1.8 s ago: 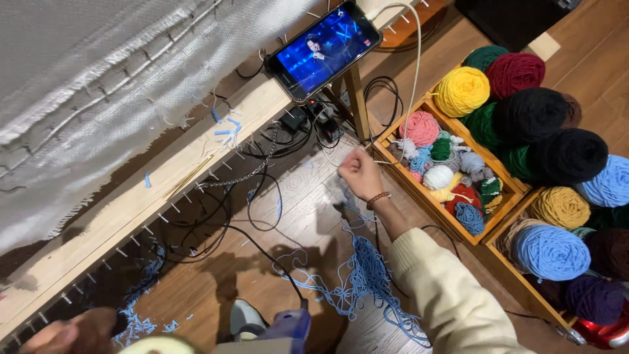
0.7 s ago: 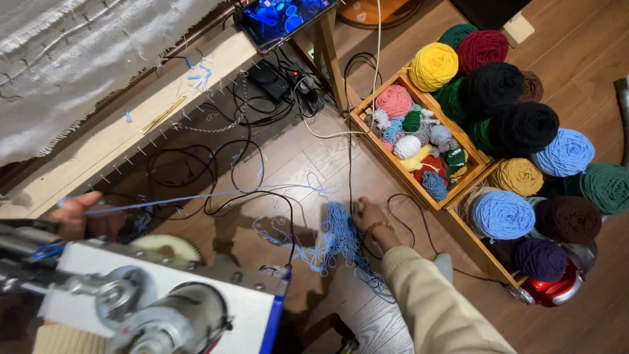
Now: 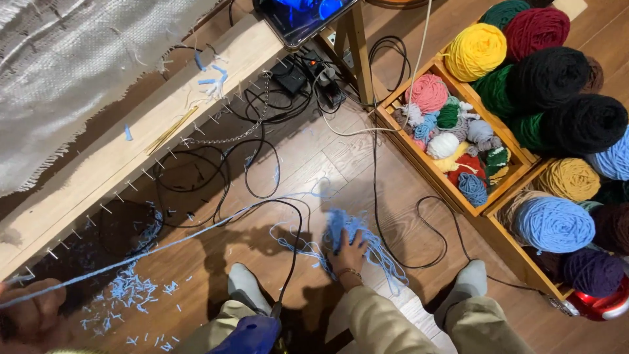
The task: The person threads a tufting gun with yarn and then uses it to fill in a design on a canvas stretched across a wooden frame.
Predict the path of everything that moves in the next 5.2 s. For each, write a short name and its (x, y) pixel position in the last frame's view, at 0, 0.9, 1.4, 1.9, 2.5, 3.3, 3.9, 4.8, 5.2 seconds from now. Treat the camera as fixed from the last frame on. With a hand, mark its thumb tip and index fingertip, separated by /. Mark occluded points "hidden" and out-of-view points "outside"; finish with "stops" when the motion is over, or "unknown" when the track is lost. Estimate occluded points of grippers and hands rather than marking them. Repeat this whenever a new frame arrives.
silver and blue tufting gun: (241, 339) (96, 343) (164, 177) outside hidden hidden outside outside outside
loose light blue yarn bundle: (346, 234) (399, 191) (401, 264) (414, 335) hidden hidden hidden hidden hidden
left hand: (8, 305)/(9, 323) outside outside outside unknown
right hand: (328, 252)/(344, 230) (405, 198)/(412, 166) (388, 249)/(364, 207) (291, 342)/(253, 170) unknown

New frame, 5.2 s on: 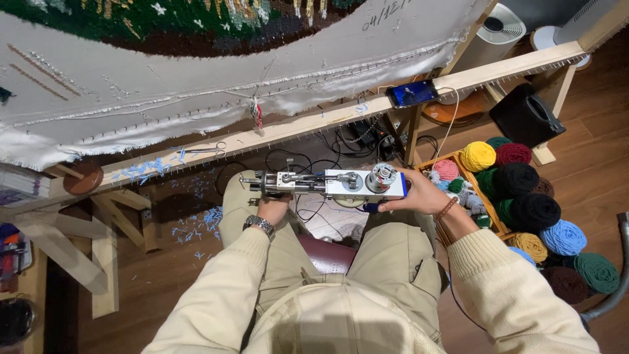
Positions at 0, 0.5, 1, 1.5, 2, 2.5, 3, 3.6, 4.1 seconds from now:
silver and blue tufting gun: (336, 184) (357, 193) (373, 205) (378, 206) (378, 205) (376, 204) (370, 203) (341, 186) (284, 210)
left hand: (293, 194)/(291, 195) (302, 199)/(303, 200) (323, 190)/(325, 190) (327, 191)/(332, 188) (327, 190)/(337, 177) (324, 196)/(332, 193) (313, 206)/(314, 208) (303, 162)/(293, 166) (248, 184)/(244, 180)
right hand: (380, 211)/(375, 179) (399, 143)/(378, 157) (341, 176)/(323, 173) (334, 186)/(324, 185) (353, 173)/(351, 176) (409, 181)/(403, 183) (435, 211)/(415, 204) (400, 222)/(394, 202) (367, 210)/(352, 202)

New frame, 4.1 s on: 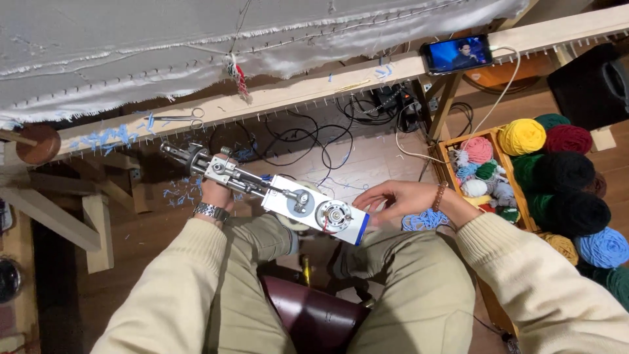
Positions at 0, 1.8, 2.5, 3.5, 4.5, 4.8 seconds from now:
silver and blue tufting gun: (275, 195) (223, 225) (287, 182) (232, 181) (236, 169) (237, 170)
loose light blue yarn bundle: (423, 220) (423, 220) (425, 202) stops
left hand: (232, 162)/(228, 155) (183, 185)/(182, 204) (234, 156)/(227, 144) (187, 147)/(191, 160) (215, 140)/(216, 134) (210, 129)/(215, 153)
right hand: (372, 218)/(354, 202) (298, 154)/(301, 154) (504, 51)/(481, 51) (381, 154)/(379, 149) (343, 169)/(345, 169) (348, 166)/(346, 164)

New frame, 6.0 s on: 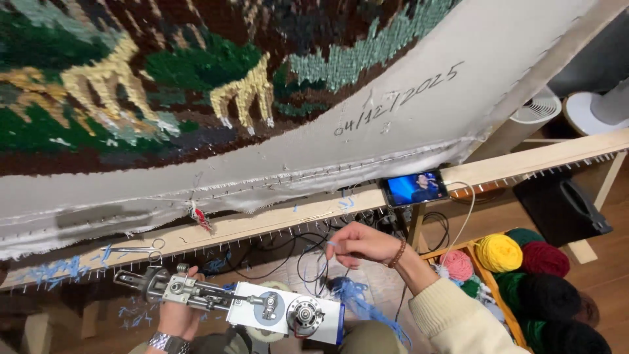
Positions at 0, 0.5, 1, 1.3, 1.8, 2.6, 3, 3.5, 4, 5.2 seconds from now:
silver and blue tufting gun: (244, 303) (273, 275) (287, 295) (301, 303) (312, 323) (317, 329) stops
loose light blue yarn bundle: (356, 298) (374, 221) (409, 307) (405, 332) (420, 347) (399, 301) (322, 277) (370, 207) (300, 274) (309, 339)
left hand: (197, 277)/(199, 268) (215, 271)/(220, 271) (215, 298)/(224, 308) (227, 308)/(233, 296) (226, 346)/(228, 337) outside/(177, 331) (282, 306)/(288, 239) (156, 225)/(159, 254) (286, 266)/(313, 261) (221, 166)/(217, 163)
right hand: (333, 248)/(329, 261) (458, 196)/(420, 160) outside/(364, 342) outside outside (414, 324)/(431, 340) (336, 274)/(340, 306) (551, 235)/(538, 253) (340, 288)/(343, 228) (307, 269)/(305, 270)

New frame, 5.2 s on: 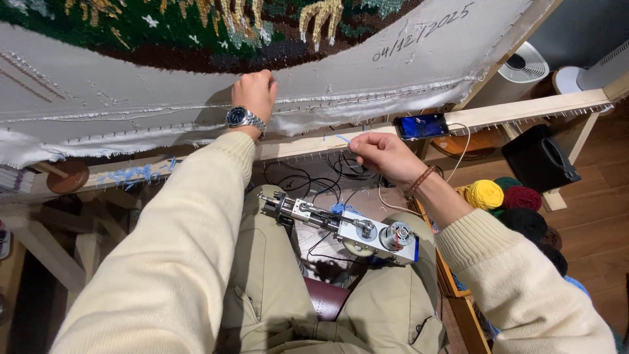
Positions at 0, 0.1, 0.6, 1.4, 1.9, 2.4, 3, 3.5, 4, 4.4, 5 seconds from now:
loose light blue yarn bundle: (344, 209) (340, 209) (332, 206) (332, 220) (331, 234) (333, 239) stops
left hand: (276, 85)/(272, 82) (277, 81)/(276, 78) (305, 172)/(306, 175) (294, 180)/(298, 180) (238, 202)/(247, 186) (254, 207)/(257, 197) (256, 206)/(260, 196) (251, 201)/(255, 185) (266, 191)/(269, 179) (267, 192)/(269, 172) (267, 189)/(272, 184)
right hand: (352, 146)/(349, 149) (346, 164)/(344, 168) (332, 197)/(329, 199) (304, 189)/(301, 189) (283, 161)/(280, 166) (278, 173)/(272, 176) (262, 195)/(266, 197) (262, 192)/(270, 195) (286, 170)/(277, 167) (281, 177)/(275, 177) (271, 182)/(259, 183)

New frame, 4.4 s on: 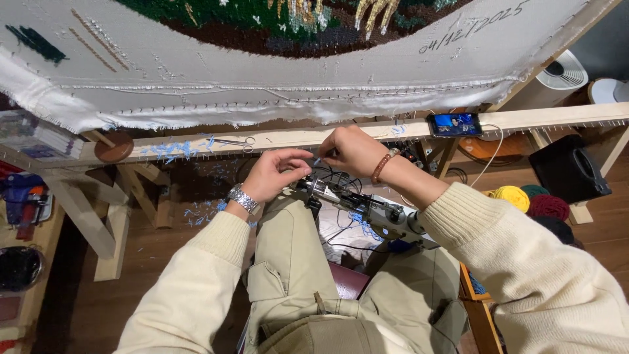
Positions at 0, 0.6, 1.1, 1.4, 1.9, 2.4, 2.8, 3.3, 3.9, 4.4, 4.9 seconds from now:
silver and blue tufting gun: (364, 206) (364, 206) (364, 206) (364, 206) (364, 206) (364, 206) (364, 206) (364, 206) (364, 206) (364, 206) (400, 193)
loose light blue yarn bundle: (365, 226) (365, 226) (365, 226) (364, 225) (362, 226) (361, 196) stops
wire threader with red and white tassel: hidden hidden hidden hidden hidden hidden (262, 190) (311, 145) (359, 102) (355, 108) (355, 108)
left hand: (308, 173)/(311, 155) (308, 170)/(313, 166) (295, 170)/(298, 169) (280, 182)/(288, 167) (275, 191)/(281, 185) (224, 189)/(226, 185) (273, 162)/(272, 150) (305, 145)/(304, 133) (293, 214)/(292, 192) (308, 209)/(299, 200) (333, 177)/(336, 172)
right hand: (324, 160)/(317, 159) (316, 162)/(304, 162) (311, 168)/(306, 169) (306, 172)/(303, 172) (304, 178)/(297, 165) (310, 172)/(311, 173) (298, 138)/(295, 129) (315, 110)/(314, 106) (389, 60)/(389, 55) (410, 181)/(397, 183) (437, 241)/(438, 221)

